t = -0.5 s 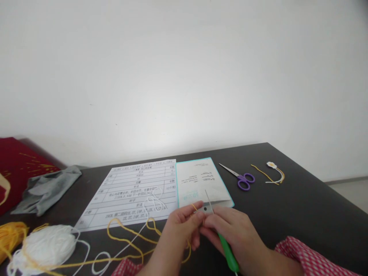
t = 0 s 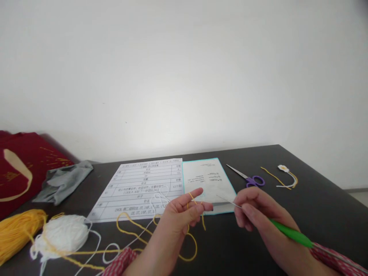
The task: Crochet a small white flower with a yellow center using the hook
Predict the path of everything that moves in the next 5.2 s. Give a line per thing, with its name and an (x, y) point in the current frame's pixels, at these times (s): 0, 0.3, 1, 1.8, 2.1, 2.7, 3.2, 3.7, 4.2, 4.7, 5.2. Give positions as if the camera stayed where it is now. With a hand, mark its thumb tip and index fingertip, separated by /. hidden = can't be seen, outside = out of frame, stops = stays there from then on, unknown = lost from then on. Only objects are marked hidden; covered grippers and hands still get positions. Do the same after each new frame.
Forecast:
green-handled crochet hook: (286, 231) (272, 227) (275, 237) (252, 266) (253, 268) (273, 238) (264, 235) (228, 242) (283, 265) (265, 211) (253, 221)
yellow yarn strand: (194, 202) (194, 200) (195, 201) (197, 202) (200, 208) (213, 236) (206, 211) (210, 219) (213, 230) (213, 229) (214, 223)
left hand: (206, 202)/(203, 189) (208, 203)/(203, 188) (209, 207)/(204, 187) (211, 211)/(204, 190) (213, 218)/(210, 198) (220, 248)/(233, 232) (216, 221)/(216, 195) (211, 229)/(223, 206) (210, 235)/(231, 222) (209, 232)/(231, 221) (215, 226)/(226, 207)
right hand: (241, 204)/(236, 213) (242, 213)/(230, 218) (241, 222)/(234, 228) (222, 244)/(218, 243) (226, 248)/(220, 248) (253, 244)/(246, 265) (238, 226)/(232, 242) (217, 247)/(220, 251) (259, 264)/(252, 271) (244, 201)/(247, 235) (232, 207)/(232, 234)

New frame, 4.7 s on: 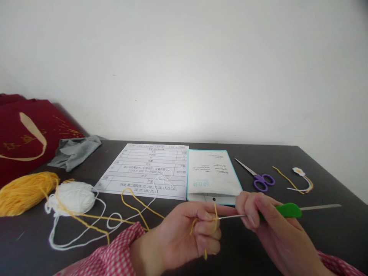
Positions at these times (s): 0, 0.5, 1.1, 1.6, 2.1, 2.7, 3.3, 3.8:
green-handled crochet hook: (283, 211) (264, 218) (285, 222) (281, 208) (261, 201) (262, 204) (287, 218) outside
yellow yarn strand: (216, 218) (216, 212) (219, 219) (220, 219) (214, 209) (215, 212) (221, 221) (217, 212)
left hand: (212, 221)/(237, 214) (218, 215)/(231, 199) (219, 224)/(228, 203) (221, 223)/(227, 198) (217, 216)/(222, 190) (218, 215)/(220, 185) (220, 222)/(222, 189) (222, 215)/(217, 183)
right hand: (259, 197)/(255, 230) (241, 200)/(236, 226) (254, 205)/(251, 237) (253, 194)/(253, 230) (243, 186)/(239, 211) (244, 189)/(240, 218) (260, 201)/(255, 237) (231, 261)/(235, 258)

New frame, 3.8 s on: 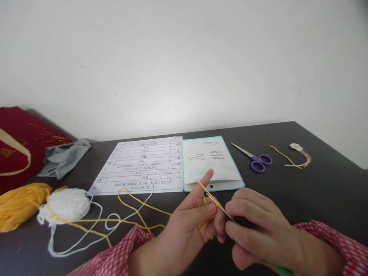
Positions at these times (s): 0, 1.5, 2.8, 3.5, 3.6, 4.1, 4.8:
green-handled crochet hook: (281, 269) (265, 192) (274, 187) hidden hidden hidden hidden
yellow yarn strand: (213, 200) (211, 197) (211, 199) hidden hidden hidden (285, 84)
left hand: (217, 202)/(212, 171) (213, 197)/(208, 172) (209, 194)/(203, 164) unknown
right hand: (226, 252)/(232, 245) (245, 177)/(240, 208) (249, 171)/(248, 205) unknown

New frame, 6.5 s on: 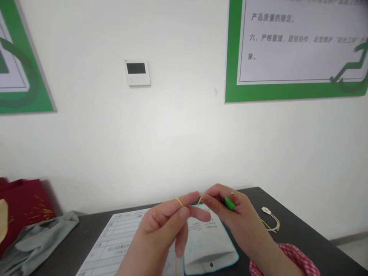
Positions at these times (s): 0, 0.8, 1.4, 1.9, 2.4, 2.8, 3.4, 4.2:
green-handled crochet hook: (229, 203) (286, 240) (270, 256) (244, 250) (225, 246) (214, 243) (295, 263) (228, 263)
yellow yarn strand: (183, 204) (180, 208) (192, 219) (192, 219) (192, 219) (196, 225) (198, 227) (192, 220)
left hand: (192, 203)/(199, 194) (185, 196)/(188, 187) (208, 223)/(208, 207) (205, 220)/(207, 206) (204, 222)/(207, 208) (209, 241)/(217, 220) (204, 228)/(215, 213) (203, 224)/(205, 207)
right hand: (204, 197)/(207, 212) (263, 228)/(214, 223) outside/(243, 272) unknown

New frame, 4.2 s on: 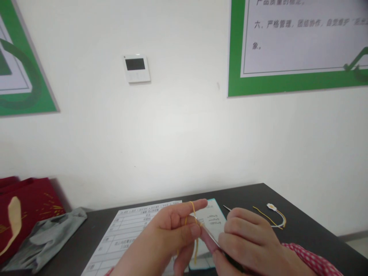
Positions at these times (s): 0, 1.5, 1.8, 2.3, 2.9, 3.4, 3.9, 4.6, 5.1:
green-handled crochet hook: (233, 262) hidden (216, 226) (234, 237) (289, 221) (263, 209) (254, 191) (237, 238) (272, 203)
yellow yarn strand: (195, 218) (201, 203) (211, 219) (209, 222) (212, 238) (206, 217) (216, 229) (210, 215) (216, 233)
left hand: (206, 222)/(208, 204) (209, 208)/(206, 187) (209, 221)/(222, 205) (205, 225)/(225, 214) (203, 239)/(231, 233) (213, 216)/(222, 205) (215, 225)/(227, 204) (210, 217)/(214, 191) (213, 222)/(223, 207)
right hand: (216, 247)/(216, 265) (212, 242)/(214, 246) (212, 227)/(215, 242) outside/(241, 265) (260, 197)/(255, 249) (240, 188)/(231, 221) (229, 175)/(239, 215) (236, 272)/(225, 258) (243, 183)/(249, 230)

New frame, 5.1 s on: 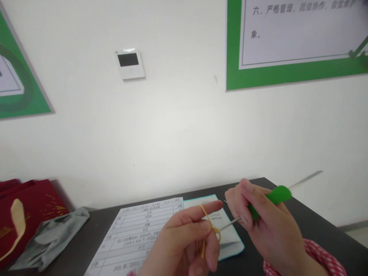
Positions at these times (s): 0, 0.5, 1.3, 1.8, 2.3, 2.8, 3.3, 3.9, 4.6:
green-handled crochet hook: (271, 199) (247, 271) (309, 242) (270, 199) (248, 254) (276, 245) (311, 235) (274, 202) (265, 199)
yellow yarn strand: (214, 229) (209, 209) (213, 236) (213, 237) (211, 234) (214, 232) (215, 242) (210, 222) (207, 217)
left hand: (211, 219)/(222, 203) (210, 211)/(205, 188) (206, 237)/(239, 232) (205, 238)/(236, 232) (207, 240)/(227, 222) (207, 235)/(231, 219) (208, 245)/(240, 238) (211, 224)/(227, 226) (217, 220)/(229, 215)
right hand: (241, 179)/(248, 226) (214, 233)/(221, 247) (270, 219)/(255, 266) (241, 180)/(246, 229) outside unknown

